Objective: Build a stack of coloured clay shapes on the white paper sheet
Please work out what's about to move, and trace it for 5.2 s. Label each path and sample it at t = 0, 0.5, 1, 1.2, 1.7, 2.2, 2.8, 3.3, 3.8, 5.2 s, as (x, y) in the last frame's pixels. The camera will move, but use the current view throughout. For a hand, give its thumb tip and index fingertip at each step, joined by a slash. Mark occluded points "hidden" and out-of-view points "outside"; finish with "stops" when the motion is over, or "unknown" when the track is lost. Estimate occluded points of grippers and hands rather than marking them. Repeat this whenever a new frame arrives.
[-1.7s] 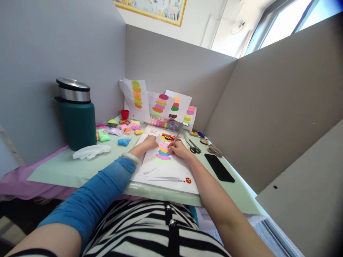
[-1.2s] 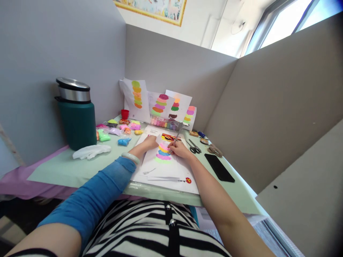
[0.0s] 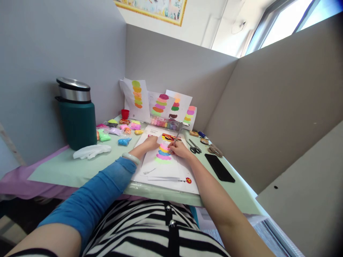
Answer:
left hand: (158, 145)/(156, 141) (159, 145)/(157, 141) (159, 145)/(157, 142) (158, 145)/(157, 142) (157, 144)/(156, 141) (161, 139)/(157, 141) (159, 144)/(156, 141) stops

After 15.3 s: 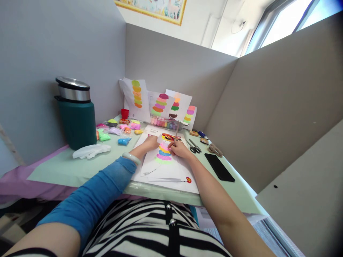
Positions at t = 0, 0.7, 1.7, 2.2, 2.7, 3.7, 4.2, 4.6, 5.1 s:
left hand: (157, 144)/(156, 141) (157, 144)/(156, 141) (157, 143)/(156, 141) (158, 144)/(156, 140) (158, 144)/(156, 140) (161, 144)/(156, 140) (166, 142)/(158, 139) (162, 146)/(159, 142) (159, 146)/(157, 141)

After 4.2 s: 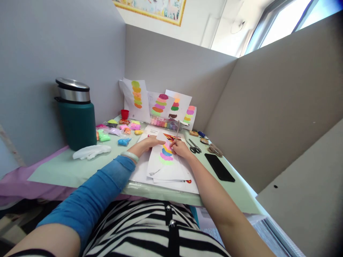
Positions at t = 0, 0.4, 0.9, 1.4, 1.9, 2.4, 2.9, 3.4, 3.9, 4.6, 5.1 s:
left hand: (166, 142)/(158, 139) (162, 146)/(159, 142) stops

